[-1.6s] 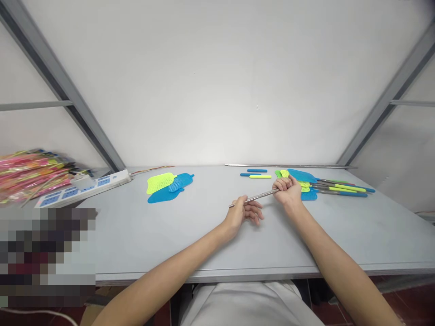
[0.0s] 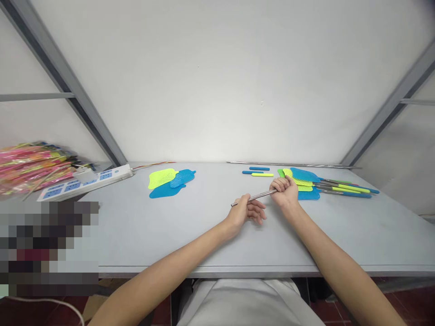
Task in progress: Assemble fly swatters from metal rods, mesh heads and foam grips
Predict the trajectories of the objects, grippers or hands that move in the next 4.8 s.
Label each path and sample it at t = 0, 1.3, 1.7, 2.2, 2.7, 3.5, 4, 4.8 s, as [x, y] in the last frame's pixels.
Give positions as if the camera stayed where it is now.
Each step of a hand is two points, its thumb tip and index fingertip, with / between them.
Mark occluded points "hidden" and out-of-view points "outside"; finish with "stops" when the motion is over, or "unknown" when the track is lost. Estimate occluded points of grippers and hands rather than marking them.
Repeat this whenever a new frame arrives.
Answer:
metal rod: [261, 195] [273, 192] [275, 191] [276, 195] [272, 196] [269, 195] [277, 193] [273, 196]
left hand: [251, 195]/[264, 210] [263, 198]/[262, 207] [261, 197]/[259, 201] [257, 211]/[253, 214] [253, 208]/[251, 213] [255, 209]/[253, 216] [265, 212]/[264, 223] [263, 210]/[261, 224]
right hand: [285, 176]/[289, 187] [294, 181]/[296, 181] [295, 180]/[302, 181] [297, 175]/[301, 182] [296, 174]/[298, 184] [292, 170]/[294, 182] [298, 163]/[297, 166] [289, 170]/[292, 174]

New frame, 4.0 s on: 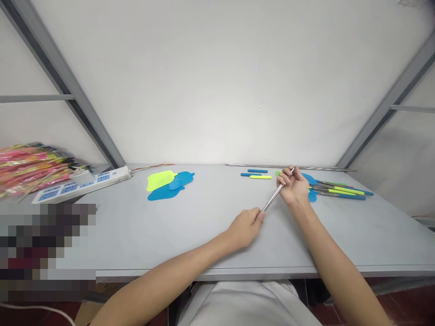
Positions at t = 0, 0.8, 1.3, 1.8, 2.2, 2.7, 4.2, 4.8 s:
metal rod: [275, 195] [271, 198] [269, 198] [269, 195] [269, 196] [268, 194] [268, 199] [265, 200]
left hand: [264, 213]/[263, 225] [261, 211]/[260, 226] [262, 209]/[260, 224] [260, 203]/[260, 217] [256, 203]/[262, 212] [250, 196]/[254, 206] [257, 211]/[255, 219] [254, 210]/[255, 221]
right hand: [295, 165]/[295, 168] [287, 172]/[289, 177] [284, 173]/[286, 178] [284, 179]/[284, 181] [284, 183]/[285, 185] [288, 187]/[289, 186] [287, 180]/[288, 184] [284, 180]/[283, 187]

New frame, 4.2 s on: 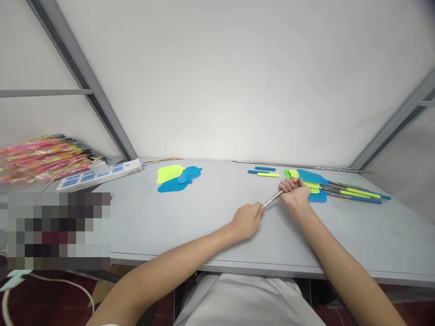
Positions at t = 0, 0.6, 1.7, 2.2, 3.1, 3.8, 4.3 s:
metal rod: [275, 197] [273, 197] [282, 192] [278, 195] [276, 194] [276, 190] [267, 178]
left hand: [264, 208]/[261, 216] [261, 207]/[261, 218] [267, 203]/[267, 216] [265, 203]/[263, 217] [262, 200]/[260, 214] [262, 196]/[262, 209] [247, 180]/[249, 191]
right hand: [297, 178]/[297, 183] [294, 178]/[292, 185] [301, 174]/[304, 179] [299, 173]/[301, 182] [299, 174]/[300, 185] [299, 173]/[299, 179] [290, 168]/[285, 167]

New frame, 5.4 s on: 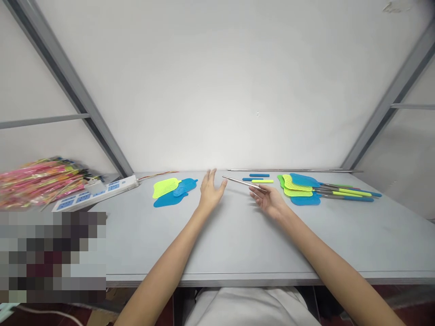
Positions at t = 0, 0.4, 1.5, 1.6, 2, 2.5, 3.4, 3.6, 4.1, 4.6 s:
metal rod: [245, 184] [246, 186] [248, 184] [248, 184] [249, 179] [247, 189] [243, 191] [245, 191] stops
neon yellow mesh swatter head: [165, 187] [163, 187] [184, 174] [188, 174] [197, 200] [206, 207] [206, 208] [206, 209] stops
left hand: [225, 181]/[216, 169] [190, 180]/[174, 175] [169, 170]/[173, 171] [172, 168]/[176, 170] [204, 173]/[207, 179] [217, 180]/[216, 191] [218, 184]/[218, 187] [219, 184]/[218, 187] [223, 187]/[220, 197] [218, 185]/[216, 195]
right hand: [259, 186]/[258, 185] [258, 189]/[256, 187] [260, 189]/[257, 186] [260, 188]/[258, 185] [263, 183]/[261, 182] [261, 186]/[259, 186] [263, 181]/[258, 184] [264, 179]/[259, 184] [261, 179]/[255, 183] [259, 183]/[256, 186]

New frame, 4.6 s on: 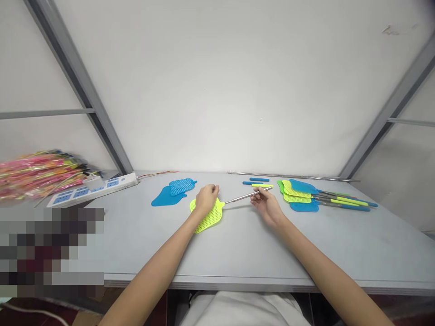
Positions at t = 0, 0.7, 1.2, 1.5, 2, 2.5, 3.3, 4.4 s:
metal rod: [248, 196] [249, 195] [246, 196] [249, 193] [264, 189] [276, 202] stops
neon yellow mesh swatter head: [207, 214] [209, 216] [205, 212] [209, 200] [225, 195] [239, 211] stops
left hand: [219, 187]/[216, 197] [218, 186]/[217, 196] [216, 184]/[214, 194] [208, 179]/[211, 180] [223, 186]/[227, 188] [244, 204]/[244, 201] [245, 204]/[244, 201] [245, 199]/[246, 199]
right hand: [260, 187]/[257, 190] [261, 186]/[259, 191] [257, 188]/[255, 192] [262, 186]/[260, 189] [280, 183]/[280, 187] [287, 194]/[289, 201] [285, 194]/[287, 204] [286, 191]/[290, 199]

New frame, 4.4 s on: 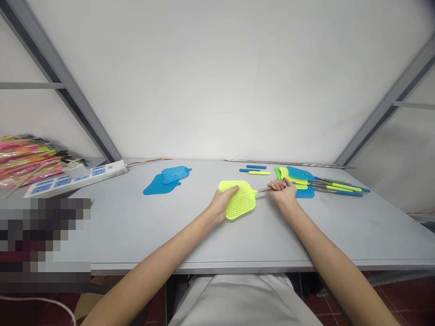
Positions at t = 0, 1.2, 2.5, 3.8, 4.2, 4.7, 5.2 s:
metal rod: [275, 188] [275, 189] [274, 189] [249, 184] [242, 183] stops
neon yellow mesh swatter head: [237, 199] [239, 196] [238, 197] hidden [193, 174] [195, 179] [191, 183]
right hand: [283, 179]/[287, 186] [281, 181]/[285, 189] [281, 179]/[285, 188] [257, 177]/[257, 176] [248, 179]/[241, 179] stops

